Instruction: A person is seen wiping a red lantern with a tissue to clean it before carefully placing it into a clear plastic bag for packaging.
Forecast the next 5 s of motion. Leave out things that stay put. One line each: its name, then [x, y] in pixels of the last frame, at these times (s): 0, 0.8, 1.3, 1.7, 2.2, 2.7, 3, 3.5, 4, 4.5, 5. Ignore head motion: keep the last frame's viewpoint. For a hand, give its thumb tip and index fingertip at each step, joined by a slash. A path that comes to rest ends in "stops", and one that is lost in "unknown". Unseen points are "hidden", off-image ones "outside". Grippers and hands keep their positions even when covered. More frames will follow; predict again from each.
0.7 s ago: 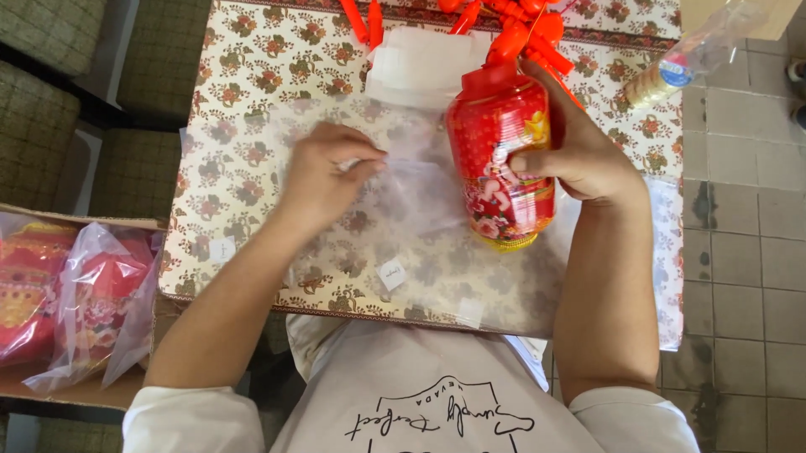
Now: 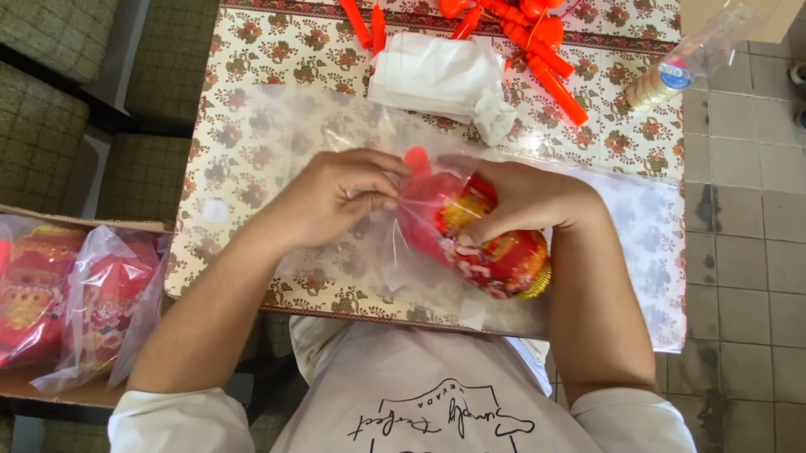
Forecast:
red decorated lantern: [474, 232] [453, 221] [417, 215] [402, 207] [351, 184] [344, 182] [329, 182] [304, 172] [285, 177] [293, 181] [284, 180]
left hand: [397, 203]/[398, 202] [397, 188]/[388, 189] [396, 189]/[386, 189] [411, 191]/[402, 190] [450, 175]/[446, 173] [474, 152]/[468, 164] [474, 172]/[479, 155] [403, 165]/[398, 130] [404, 163]/[396, 125] [354, 144]/[352, 107] [386, 133]/[372, 106]
right hand: [463, 243]/[435, 162] [473, 270]/[464, 187] [468, 248]/[466, 165] [457, 244]/[454, 180] [435, 193]/[427, 171] [440, 174]/[427, 164] [438, 172]/[422, 168] [413, 187]/[388, 171] [391, 215]/[373, 190] [392, 213]/[381, 199] [398, 212]/[373, 193]

